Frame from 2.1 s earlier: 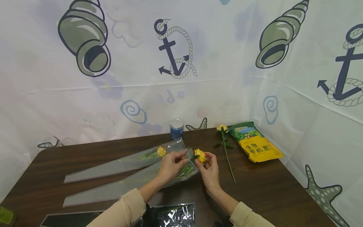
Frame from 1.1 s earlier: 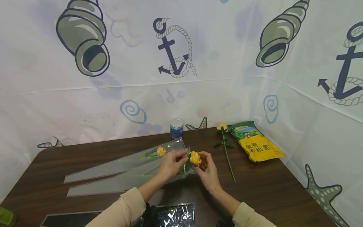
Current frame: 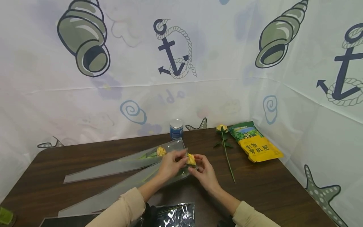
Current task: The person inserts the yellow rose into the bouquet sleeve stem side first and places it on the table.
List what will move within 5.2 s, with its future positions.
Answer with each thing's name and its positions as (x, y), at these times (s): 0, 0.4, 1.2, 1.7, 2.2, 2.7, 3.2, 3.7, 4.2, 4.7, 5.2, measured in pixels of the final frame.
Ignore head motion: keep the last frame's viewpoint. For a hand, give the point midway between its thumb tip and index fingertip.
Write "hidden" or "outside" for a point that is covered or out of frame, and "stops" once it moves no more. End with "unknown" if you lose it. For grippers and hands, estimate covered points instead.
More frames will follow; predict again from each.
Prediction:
yellow rose: (183, 168) (182, 167) (178, 174) (174, 177) (170, 177) (169, 178) (169, 181) (166, 179) (161, 177) stops
black bouquet sleeve: (150, 218) (150, 218) (150, 218) (150, 218) (150, 218) (150, 218) (150, 218) (150, 218) (150, 218) (130, 210) (130, 210)
left hand: (182, 155) (174, 168) (173, 172) unknown
right hand: (186, 162) (190, 160) (185, 168) (183, 174) (181, 174) (190, 177) (190, 184) (188, 181) (191, 183) (193, 210) (190, 215)

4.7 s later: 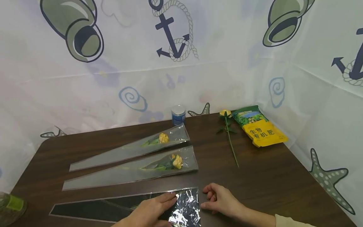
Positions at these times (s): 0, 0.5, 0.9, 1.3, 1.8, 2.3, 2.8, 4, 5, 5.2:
black bouquet sleeve: (130, 207) (130, 206) (129, 206) (131, 205) (134, 203) (133, 205) (133, 206) (139, 203) stops
yellow rose: (229, 132) (229, 132) (229, 132) (229, 132) (229, 132) (229, 132) (229, 132) (229, 132) (223, 137) (219, 134)
left hand: (171, 208) (174, 201) (174, 201) (174, 201) (183, 189) (186, 183) (186, 180) stops
right hand: (197, 198) (193, 202) (192, 201) (191, 193) (191, 191) (189, 192) (190, 186) (197, 167) (218, 143) (213, 143)

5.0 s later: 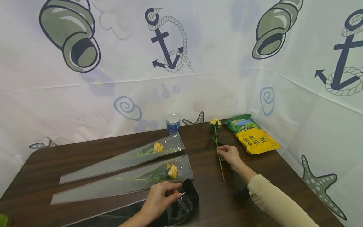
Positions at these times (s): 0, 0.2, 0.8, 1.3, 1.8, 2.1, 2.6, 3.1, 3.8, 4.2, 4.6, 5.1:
yellow rose: (217, 144) (214, 141) (228, 144) (224, 158) (216, 162) (219, 162) (214, 168) (207, 173) (205, 172) (203, 177) (199, 181) (200, 180)
left hand: (179, 188) (179, 188) (179, 185) (180, 182) (183, 181) (183, 183) (183, 181) (186, 179) (185, 181) (186, 178) stops
right hand: (213, 150) (208, 150) (212, 154) (204, 170) (198, 170) (206, 164) (202, 171) (195, 177) (205, 167) (199, 175) (197, 175) (202, 171)

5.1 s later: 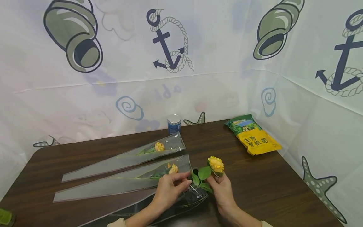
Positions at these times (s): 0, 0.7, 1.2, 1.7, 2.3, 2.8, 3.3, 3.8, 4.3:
yellow rose: (200, 180) (198, 179) (195, 181) (194, 182) (189, 186) (187, 188) (185, 188) (184, 190) (179, 195)
left hand: (187, 177) (187, 176) (187, 175) (187, 174) (187, 172) (185, 171) (176, 189) stops
right hand: (202, 170) (207, 164) (205, 169) (204, 168) (199, 174) (194, 179) (196, 178) (194, 181) (190, 189)

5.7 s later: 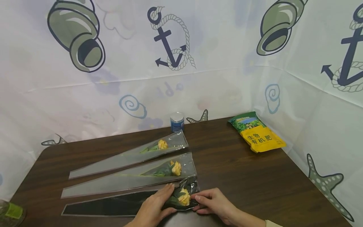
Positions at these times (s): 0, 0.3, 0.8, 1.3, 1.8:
left hand: (172, 196) (167, 200) (164, 202) stops
right hand: (188, 196) (192, 198) (196, 208) (196, 203) (194, 186)

